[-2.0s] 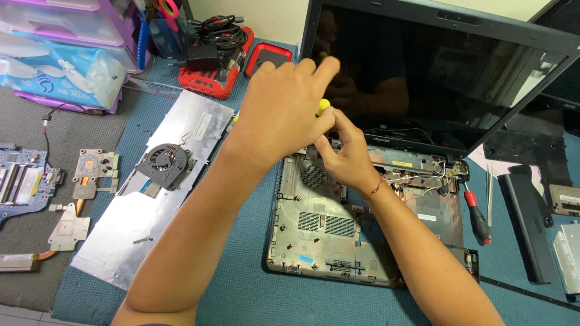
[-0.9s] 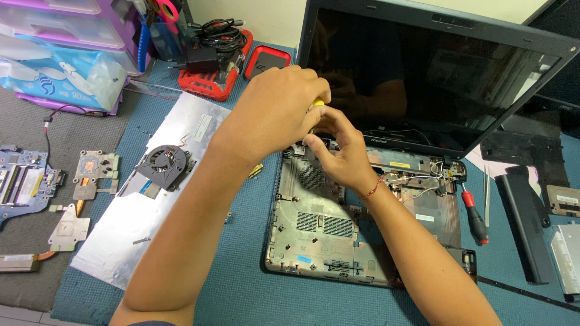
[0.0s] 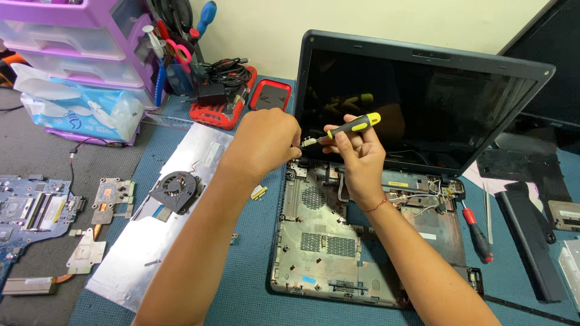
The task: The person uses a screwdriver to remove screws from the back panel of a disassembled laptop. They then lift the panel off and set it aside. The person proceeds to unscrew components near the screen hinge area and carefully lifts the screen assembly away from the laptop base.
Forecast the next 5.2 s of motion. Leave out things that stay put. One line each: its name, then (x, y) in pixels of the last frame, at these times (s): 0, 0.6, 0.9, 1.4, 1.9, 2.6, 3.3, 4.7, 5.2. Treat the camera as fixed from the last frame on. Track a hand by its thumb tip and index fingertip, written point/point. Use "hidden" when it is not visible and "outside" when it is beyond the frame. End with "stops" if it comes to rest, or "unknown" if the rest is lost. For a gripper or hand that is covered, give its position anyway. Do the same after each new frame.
yellow and black screwdriver: (344, 129) (342, 136) (340, 137) (315, 147) (315, 147) (308, 141) stops
left hand: (297, 156)/(289, 150) (309, 146)/(304, 140) (310, 143)/(303, 130) (315, 141)/(297, 132) (310, 143)/(307, 137) (318, 149)/(309, 145) (322, 158)/(321, 131) (325, 145)/(295, 149) (318, 146)/(328, 125)
right hand: (340, 137)/(347, 122) (338, 145)/(344, 132) (335, 146)/(343, 131) (308, 159)/(315, 137) (307, 160)/(313, 140) (303, 165)/(304, 162) (304, 165)/(300, 165) (294, 175)/(308, 156) (307, 161)/(312, 144)

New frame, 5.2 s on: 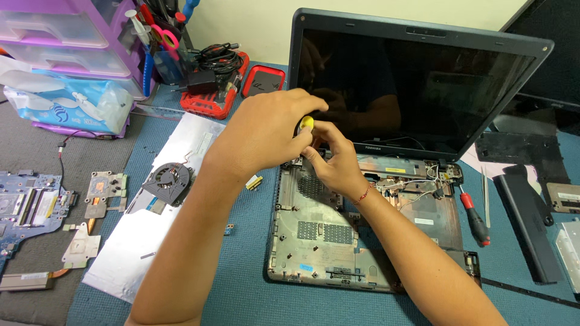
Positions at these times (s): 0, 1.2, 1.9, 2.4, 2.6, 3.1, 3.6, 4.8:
yellow and black screwdriver: (304, 127) (307, 128) (308, 129) (311, 123) (313, 121) (340, 122) (340, 128) (369, 110)
left hand: (311, 133)/(322, 111) (313, 136)/(303, 128) (303, 136)/(319, 126) (328, 142)/(295, 132) (327, 127)/(300, 112) (291, 152)/(282, 146) (296, 124)/(295, 127) (383, 164)/(367, 98)
right hand: (301, 149)/(306, 131) (307, 149)/(297, 126) (302, 153)/(298, 128) (293, 157)/(295, 153) (300, 150)/(300, 138) (331, 132)/(343, 113) (331, 135)/(348, 114) (351, 119)/(372, 105)

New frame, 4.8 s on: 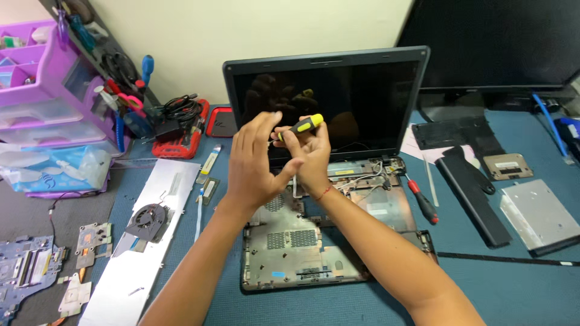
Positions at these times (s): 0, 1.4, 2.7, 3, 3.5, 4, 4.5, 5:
yellow and black screwdriver: (302, 126) (427, 165) (410, 161) (410, 161) (410, 161) (410, 161) hidden hidden
left hand: (304, 166)/(280, 118) (310, 211)/(305, 188) (310, 211)/(304, 191) (307, 203)/(305, 189) (297, 191)/(296, 192) (283, 179)/(289, 180) (276, 185)/(281, 171) (244, 168)/(235, 152)
right hand: (288, 136)/(304, 122) (422, 172)/(420, 170) (430, 166)/(429, 159) (438, 176)/(432, 163) (386, 185)/(381, 175) (383, 184)/(376, 176) (404, 133)/(419, 116) (408, 142)/(401, 132)

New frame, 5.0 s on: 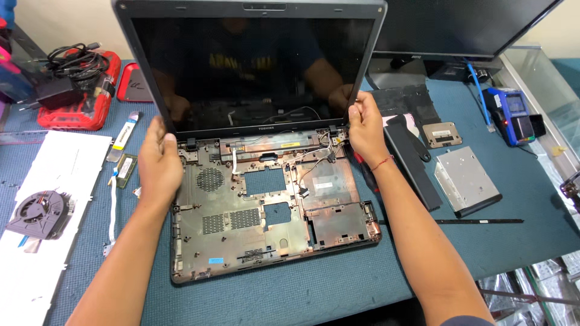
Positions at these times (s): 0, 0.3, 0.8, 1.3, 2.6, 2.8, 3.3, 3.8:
right hand: (356, 111)/(349, 100) (359, 109)/(352, 98) (334, 133)/(339, 90) (335, 123)/(339, 91) (337, 140)/(344, 98) (337, 140)/(346, 96) (335, 138)/(346, 97) (332, 132)/(345, 87)

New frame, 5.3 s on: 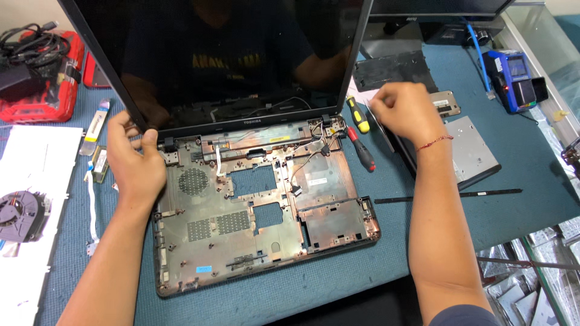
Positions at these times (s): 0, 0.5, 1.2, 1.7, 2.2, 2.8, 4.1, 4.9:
yellow and black screwdriver: (356, 114) (417, 63) (359, 90) (365, 98) (364, 101) (356, 99) (356, 100) (361, 98)
right hand: (373, 108)/(372, 113) (430, 54)/(433, 50) (359, 91)/(369, 79) (352, 112)/(376, 90) (360, 115)/(361, 100) (359, 99)/(360, 76) (367, 96)/(372, 77) (376, 85)/(366, 65)

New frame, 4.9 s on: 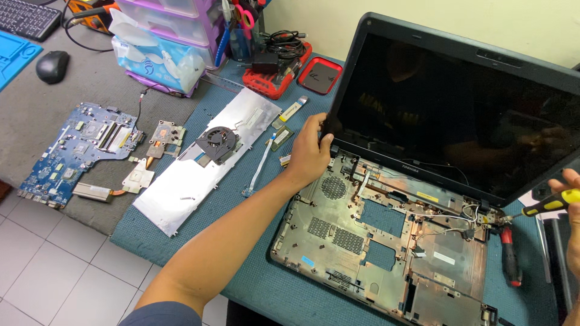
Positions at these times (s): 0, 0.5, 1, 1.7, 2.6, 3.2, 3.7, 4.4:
yellow and black screwdriver: (542, 207) hidden hidden (557, 203) (561, 205) (556, 202) (551, 200) (569, 195)

